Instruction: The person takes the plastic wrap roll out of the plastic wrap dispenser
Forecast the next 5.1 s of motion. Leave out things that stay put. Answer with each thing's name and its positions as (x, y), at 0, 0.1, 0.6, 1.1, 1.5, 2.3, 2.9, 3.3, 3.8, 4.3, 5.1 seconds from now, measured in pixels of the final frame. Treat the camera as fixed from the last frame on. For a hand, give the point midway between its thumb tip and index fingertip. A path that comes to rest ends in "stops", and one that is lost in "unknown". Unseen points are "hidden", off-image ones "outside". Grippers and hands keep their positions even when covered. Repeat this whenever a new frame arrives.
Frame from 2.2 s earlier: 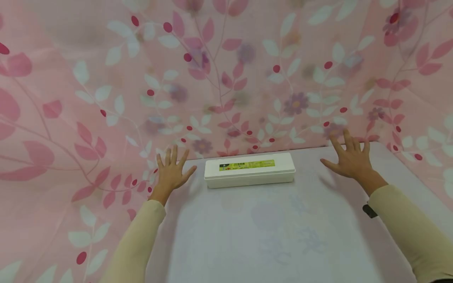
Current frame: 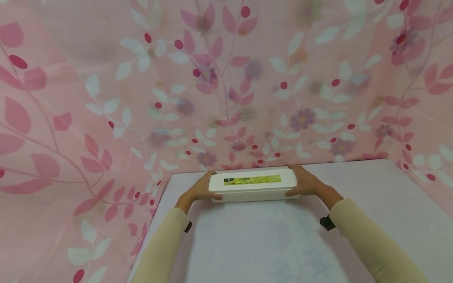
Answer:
white dispenser lid with green label: (253, 181) (253, 180) (253, 178) (252, 178) (251, 182) (253, 191) (253, 199) (252, 202) (254, 209) (252, 213) (254, 216)
left hand: (219, 187) (219, 186) (216, 183) (213, 185) (212, 187) (212, 196) (212, 203) (212, 207) (213, 215) (213, 218) (213, 221)
right hand: (286, 180) (286, 180) (287, 179) (286, 179) (286, 181) (288, 191) (290, 198) (289, 201) (291, 208) (290, 211) (290, 216)

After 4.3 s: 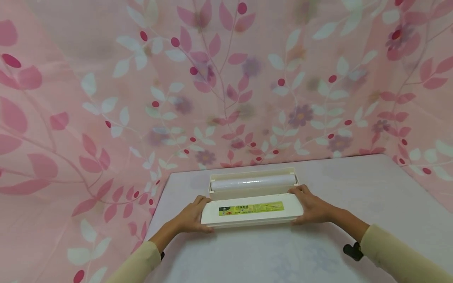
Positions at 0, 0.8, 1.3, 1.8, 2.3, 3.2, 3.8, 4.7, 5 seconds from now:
left hand: (212, 216) (213, 219) (212, 221) (211, 220) (211, 221) (193, 198) (191, 184) (193, 177) (196, 174)
right hand: (289, 208) (289, 213) (288, 214) (287, 216) (287, 216) (314, 195) (323, 182) (312, 173) (314, 169)

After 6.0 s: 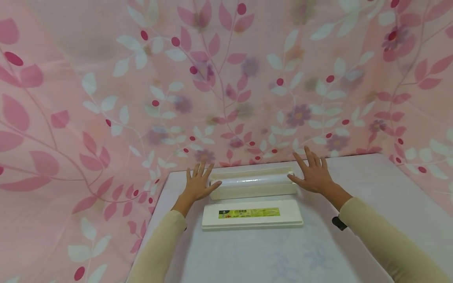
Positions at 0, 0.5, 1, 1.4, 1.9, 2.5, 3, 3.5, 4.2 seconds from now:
left hand: (215, 174) (224, 178) stops
right hand: (291, 165) (283, 166) (274, 171) (269, 176) (268, 178) (265, 179) stops

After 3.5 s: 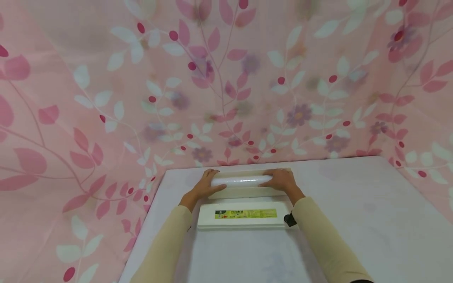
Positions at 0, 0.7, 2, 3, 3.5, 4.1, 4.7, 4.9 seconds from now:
plastic wrap roll: (249, 182) (249, 182) (249, 177) (259, 170) (264, 167) (265, 168) stops
right hand: (260, 180) (260, 181) (261, 176) (277, 173) (281, 173) (282, 172) (284, 173) (286, 172)

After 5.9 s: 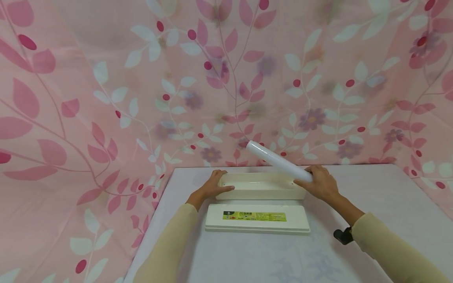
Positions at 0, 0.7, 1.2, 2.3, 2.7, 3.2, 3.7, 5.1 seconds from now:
plastic wrap roll: (285, 166) (300, 164) (306, 169) (318, 170) (318, 173) (324, 178) (325, 183) (322, 192)
right hand: (300, 178) (304, 172) (307, 171) (319, 174) (319, 176) (324, 179) (326, 183) (323, 193)

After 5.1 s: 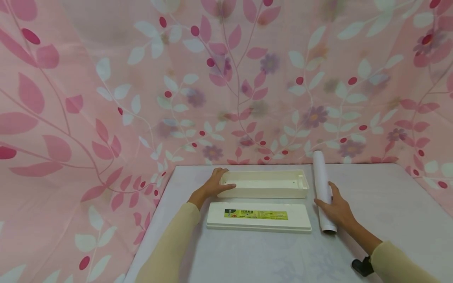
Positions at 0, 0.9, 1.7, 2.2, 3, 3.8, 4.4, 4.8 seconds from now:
plastic wrap roll: (323, 190) (324, 194) (324, 199) stops

